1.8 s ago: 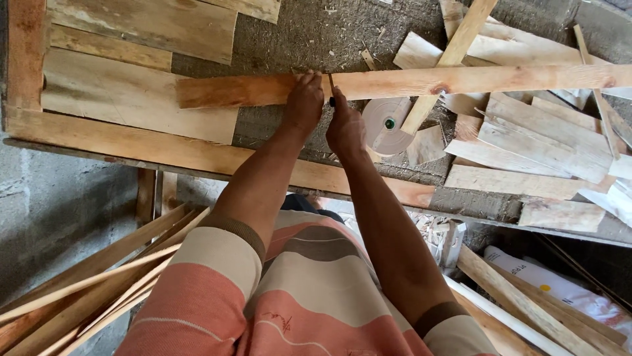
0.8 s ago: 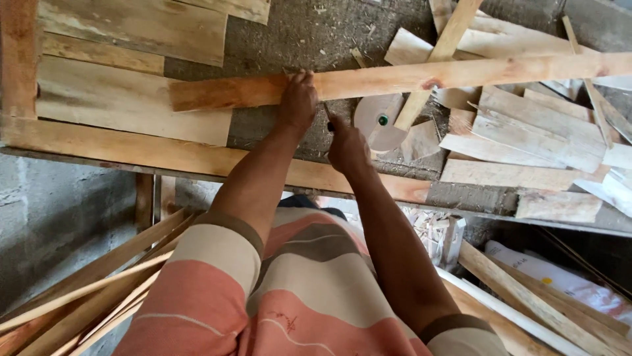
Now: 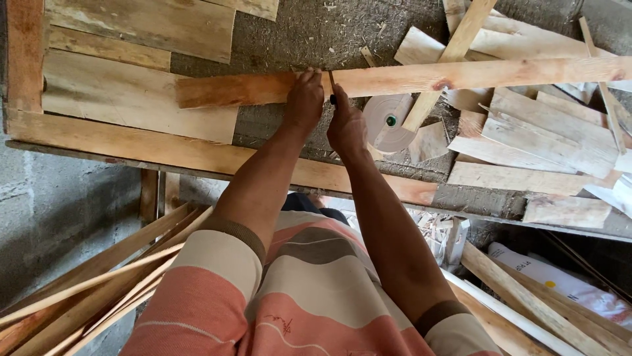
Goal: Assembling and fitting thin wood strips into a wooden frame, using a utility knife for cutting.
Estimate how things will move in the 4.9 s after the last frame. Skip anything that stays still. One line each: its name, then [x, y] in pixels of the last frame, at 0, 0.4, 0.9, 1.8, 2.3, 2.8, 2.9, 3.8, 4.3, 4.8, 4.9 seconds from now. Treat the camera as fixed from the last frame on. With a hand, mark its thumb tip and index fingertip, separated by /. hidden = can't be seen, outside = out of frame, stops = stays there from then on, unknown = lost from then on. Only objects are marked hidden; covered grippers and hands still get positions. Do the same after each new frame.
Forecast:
red utility knife: [333, 95] [332, 88] [334, 106] [341, 155] [351, 153] stops
long wood strip with red knot: [479, 74] [480, 73] [484, 81] [515, 93] [516, 107] [511, 115] [523, 124] [554, 178] [548, 182] [574, 195] [583, 194]
short reddish wood strip: [247, 89] [247, 84] [247, 89] [245, 85] [231, 118] [244, 111] [237, 131] [216, 89] [249, 76] [266, 74] [266, 74]
left hand: [316, 91]/[318, 89] [318, 90]/[320, 95] [316, 98]/[320, 91] [326, 81]/[331, 71] [348, 116]/[337, 114] [366, 150]/[356, 141] [365, 141]/[353, 136] [332, 134]/[325, 128] [347, 131]/[350, 111] [406, 153]/[401, 138] [403, 156]/[401, 150]
right hand: [339, 106]/[337, 82] [341, 103]/[334, 78] [343, 123]/[333, 98] [354, 170]/[359, 147] [407, 104]/[425, 111] [422, 113]/[419, 110] [421, 113]/[417, 108] [464, 125]/[462, 135] [451, 135]/[440, 137] [436, 150]/[432, 149] [436, 158]/[434, 158]

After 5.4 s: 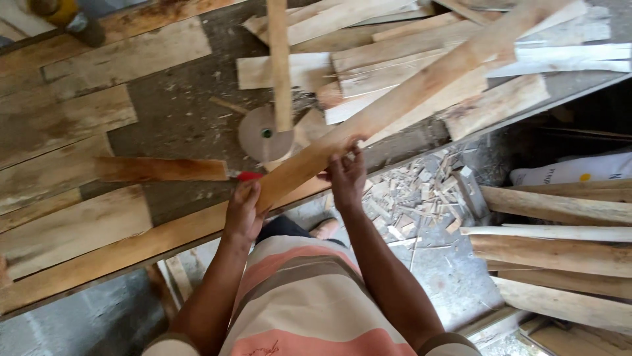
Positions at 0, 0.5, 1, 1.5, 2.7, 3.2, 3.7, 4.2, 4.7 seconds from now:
long wood strip with red knot: [415, 91] [502, 35] outside outside outside stops
left hand: [257, 185]/[257, 182] [336, 150]/[341, 149] [398, 94]/[397, 99] [400, 80]/[397, 84] [424, 80]/[415, 83] stops
right hand: [335, 155]/[349, 140] [390, 128]/[413, 112] [471, 66]/[488, 59] outside outside outside outside outside outside

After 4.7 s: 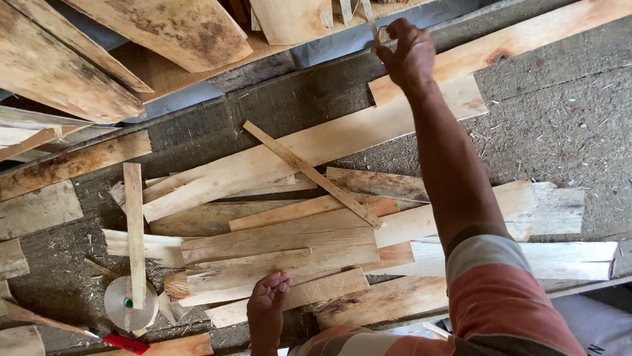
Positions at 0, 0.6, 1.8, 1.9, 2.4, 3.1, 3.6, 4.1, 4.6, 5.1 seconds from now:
long wood strip with red knot: [509, 43] [509, 43] [510, 53] [500, 55] [476, 67] [469, 64] [442, 37] stops
narrow wooden stick: [312, 174] [312, 174] [312, 174] [312, 174] [312, 174] [312, 174] [312, 174] [256, 208] [241, 253] [218, 317]
left hand: [284, 286]/[280, 276] [282, 288]/[279, 278] [354, 114]/[352, 119] [351, 112]/[350, 112] [353, 102]/[352, 100] [350, 110]/[346, 104] [278, 310]/[259, 292] outside outside outside
right hand: [378, 40]/[389, 32] outside/[370, 10] [483, 80]/[498, 57] [485, 77]/[498, 55] [480, 85]/[488, 63] [477, 89]/[489, 56] [317, 173]/[313, 147] [263, 221]/[244, 179] [278, 251]/[261, 227] outside/[285, 355]

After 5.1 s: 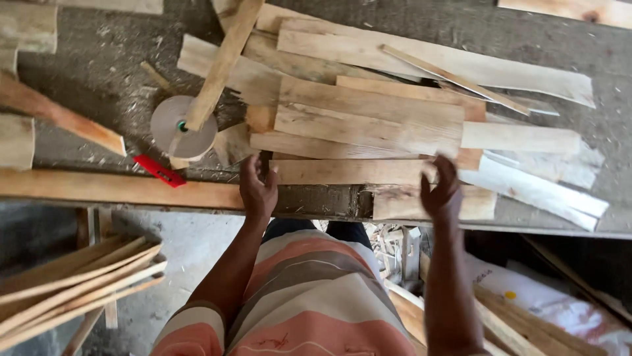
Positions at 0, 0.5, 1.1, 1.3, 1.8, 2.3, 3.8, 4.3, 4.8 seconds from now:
wide rectangular veneer sheet: [369, 117] [369, 117] [373, 97] [381, 85] [378, 81] [366, 89] stops
long pale wood strip: [484, 136] [484, 136] [484, 136] [484, 136] [431, 133] [468, 167] [485, 187] [470, 181] [471, 194]
left hand: [272, 167]/[255, 152] [296, 144]/[288, 115] [302, 97]/[304, 88] [307, 81]/[311, 73] [307, 78]/[308, 75] [308, 99]/[308, 88] [260, 144]/[248, 121] [247, 145]/[241, 131] [257, 149]/[253, 139]
right hand: [422, 173]/[429, 160] [413, 210]/[418, 202] [451, 146]/[451, 133] [438, 138]/[442, 112] [438, 133]/[436, 106] [473, 154]/[479, 142] [469, 164]/[476, 134] [473, 152]/[471, 123] [496, 151]/[502, 132]

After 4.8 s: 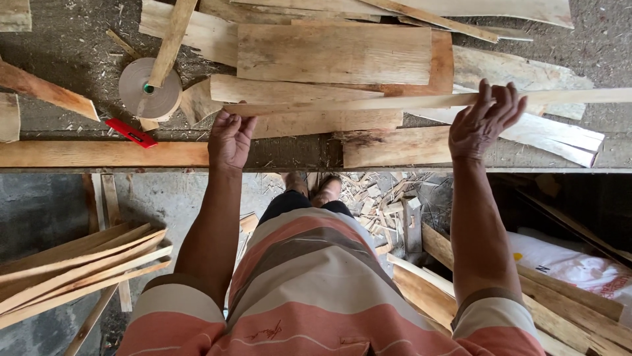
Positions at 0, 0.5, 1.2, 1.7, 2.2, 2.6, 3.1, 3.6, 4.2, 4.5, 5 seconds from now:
long pale wood strip: [425, 102] [449, 101] [459, 133] [545, 203] [519, 206] [513, 218] [522, 198] [526, 182] [517, 191] [563, 178] [533, 171]
short dark-stained veneer piece: [403, 146] [403, 146] [403, 146] [403, 146] [403, 146] [403, 146] [401, 162] [399, 158] [443, 119] [445, 110] [445, 110]
split white veneer strip: [523, 131] [523, 131] [523, 131] [523, 131] [523, 131] [510, 101] [521, 96] stops
left hand: [237, 116]/[232, 106] [238, 116]/[238, 112] [250, 88]/[251, 81] [385, 170]/[401, 166] [440, 154]/[464, 157] [470, 117]/[488, 121] [423, 193]/[439, 168] [407, 182]/[424, 150] [462, 151]/[467, 136] [480, 173]/[480, 158] [454, 160]/[458, 156]
right hand: [486, 101]/[488, 77] [489, 109]/[490, 79] [482, 154]/[508, 130] [522, 195]/[548, 206] [495, 201]/[514, 214] [491, 210]/[515, 225] [531, 189]/[557, 205] [562, 175]/[578, 184] [572, 191]/[581, 195] unknown

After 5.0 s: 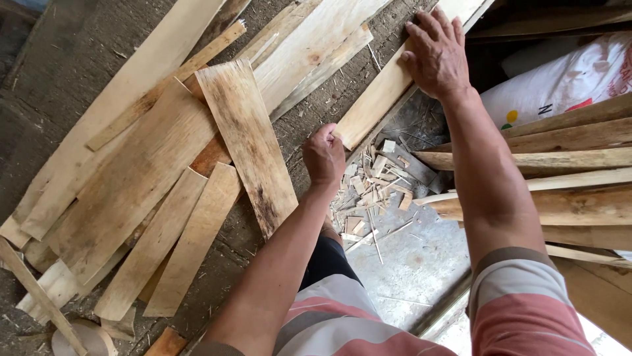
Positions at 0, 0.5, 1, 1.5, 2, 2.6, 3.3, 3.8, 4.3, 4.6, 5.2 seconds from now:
long pale wood strip: [420, 51] [408, 39] [430, 13] [430, 13] [430, 13] [430, 13] [430, 13] [430, 13] [430, 13] hidden hidden
short dark-stained veneer piece: [249, 146] [238, 134] [244, 126] [178, 139] [190, 188] stops
medium tan veneer strip with knot: [194, 239] [194, 239] [194, 239] [194, 239] [176, 259] [180, 307] [173, 239] [178, 225] [212, 231] [170, 196] [145, 221]
left hand: [335, 135]/[336, 127] [289, 181]/[283, 177] [264, 200]/[255, 196] [196, 207]/[167, 211] [251, 348]/[236, 348] outside outside outside outside outside/[325, 353] [334, 351]/[338, 350]
right hand: [400, 55]/[408, 23] [400, 29]/[396, 14] [402, 24]/outside [261, 175]/[232, 159] [208, 244]/[166, 228] [206, 295]/[163, 282] [213, 228]/[173, 223] [212, 221]/[176, 212] [242, 232]/[213, 215] [223, 195]/[194, 182] [159, 240]/[138, 239]

